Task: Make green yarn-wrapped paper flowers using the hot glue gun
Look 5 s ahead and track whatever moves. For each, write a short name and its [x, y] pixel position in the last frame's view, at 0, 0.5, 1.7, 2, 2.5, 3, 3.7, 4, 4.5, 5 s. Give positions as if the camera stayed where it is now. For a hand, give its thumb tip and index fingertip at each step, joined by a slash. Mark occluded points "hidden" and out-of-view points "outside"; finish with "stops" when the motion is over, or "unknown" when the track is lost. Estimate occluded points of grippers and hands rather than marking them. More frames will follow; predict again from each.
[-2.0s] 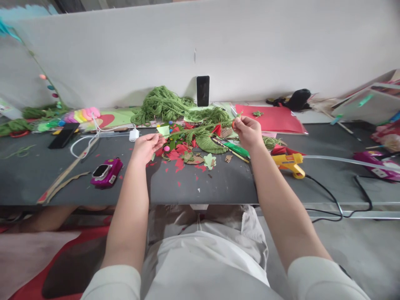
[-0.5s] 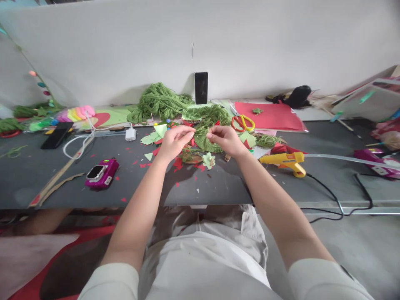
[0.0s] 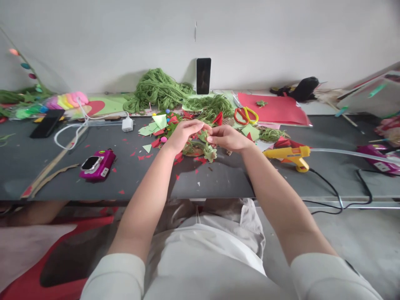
short strand of green yarn: [206, 133] [205, 137] [205, 129] [205, 128] [201, 140] [193, 147] [200, 141] [205, 140] stops
left hand: [204, 125]/[208, 130] [206, 134]/[203, 136] [208, 126]/[202, 132] [205, 125]/[203, 130] [193, 122]/[194, 126] [195, 125]/[196, 129] [201, 135]/[202, 133] [202, 140]/[203, 138] stops
right hand: [206, 142]/[210, 144] [206, 144]/[210, 146] [206, 127]/[209, 130] [207, 126]/[210, 128] [214, 152]/[214, 150] [199, 164]/[197, 165] [199, 144]/[209, 150] [204, 139]/[211, 146] [206, 137]/[212, 143] [206, 137]/[209, 143]

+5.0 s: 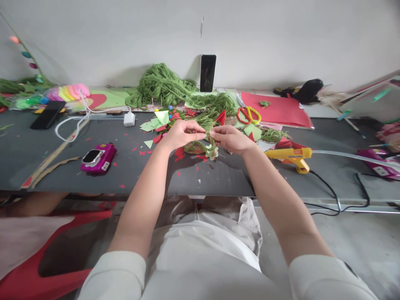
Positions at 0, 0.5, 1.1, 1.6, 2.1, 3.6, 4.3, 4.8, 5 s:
short strand of green yarn: [208, 137] [208, 136] [208, 136] [208, 130] [210, 128] [206, 124] [206, 129] stops
left hand: [206, 137]/[206, 134] [207, 136]/[204, 135] [207, 136]/[205, 135] [207, 134]/[205, 134] [214, 131]/[209, 138] [206, 127]/[208, 133] [203, 132]/[196, 139] stops
right hand: [209, 134]/[211, 140] [209, 133]/[215, 140] [209, 133]/[214, 140] [212, 122]/[214, 129] [209, 121]/[211, 126] [232, 109]/[231, 117] [214, 131]/[209, 122] [211, 133]/[210, 128] [211, 132]/[210, 127]

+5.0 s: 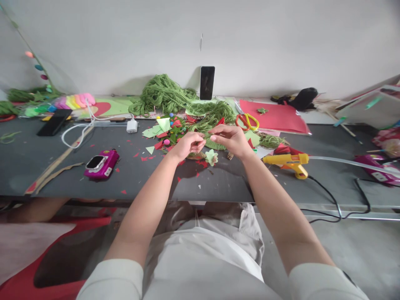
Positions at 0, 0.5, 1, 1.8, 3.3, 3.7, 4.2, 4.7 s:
left hand: [203, 140]/[197, 146] [204, 142]/[197, 148] [204, 141]/[195, 146] [204, 139]/[196, 145] [210, 134]/[206, 140] [208, 133]/[207, 137] [209, 135]/[206, 142] [210, 135]/[200, 145]
right hand: [210, 139]/[209, 134] [213, 136]/[214, 141] [222, 121]/[214, 130] [219, 125]/[219, 134] [211, 137]/[213, 137] [212, 137]/[211, 132] [209, 136]/[213, 136] [208, 137]/[211, 138]

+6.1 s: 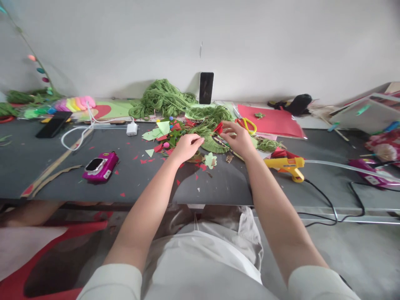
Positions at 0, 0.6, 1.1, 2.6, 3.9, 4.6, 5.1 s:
left hand: [205, 139]/[196, 148] [205, 139]/[197, 148] [205, 138]/[198, 147] [205, 139]/[199, 148] [207, 137]/[201, 146] [206, 138]/[206, 138] [206, 138]/[206, 139]
right hand: [220, 132]/[225, 134] [219, 128]/[225, 138] [225, 129]/[225, 131] [223, 133]/[216, 132] [226, 122]/[232, 138] [218, 129]/[219, 134] [208, 142]/[206, 134]

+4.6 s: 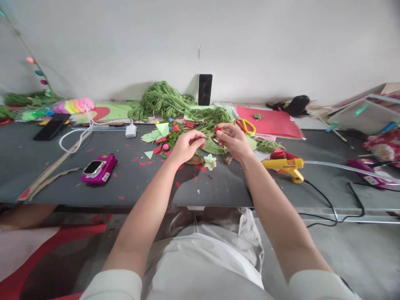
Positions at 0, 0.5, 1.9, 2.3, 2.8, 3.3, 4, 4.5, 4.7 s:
right hand: [217, 130]/[218, 135] [208, 144]/[206, 135] [205, 139]/[207, 144] [214, 129]/[208, 144] [208, 135]/[207, 139] [204, 140]/[208, 142] [203, 141]/[208, 146] [206, 135]/[207, 147] [204, 139]/[210, 148]

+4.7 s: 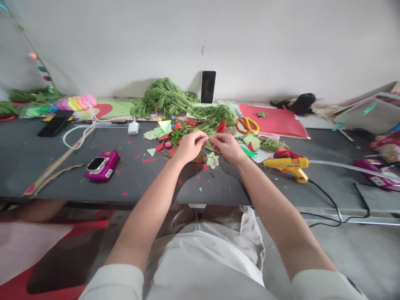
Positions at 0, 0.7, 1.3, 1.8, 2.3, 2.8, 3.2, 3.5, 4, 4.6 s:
short strand of green yarn: [209, 138] [208, 139] [206, 136] [202, 136] [200, 143] [201, 142] [199, 140] [198, 142] [199, 147] [199, 142]
left hand: [207, 139]/[207, 142] [208, 139]/[207, 144] [208, 140]/[211, 138] [207, 137]/[199, 149] [198, 139]/[201, 151] [201, 140]/[202, 147] [198, 141]/[197, 139] [196, 142]/[201, 141] [196, 146]/[198, 149] [197, 144]/[195, 148]
right hand: [207, 137]/[212, 146] [205, 137]/[212, 146] [234, 114]/[210, 132] [229, 123]/[198, 138] [229, 131]/[196, 149] [225, 130]/[197, 142] [224, 129]/[197, 142] [221, 128]/[196, 143] [219, 129]/[197, 148] [222, 127]/[201, 144]

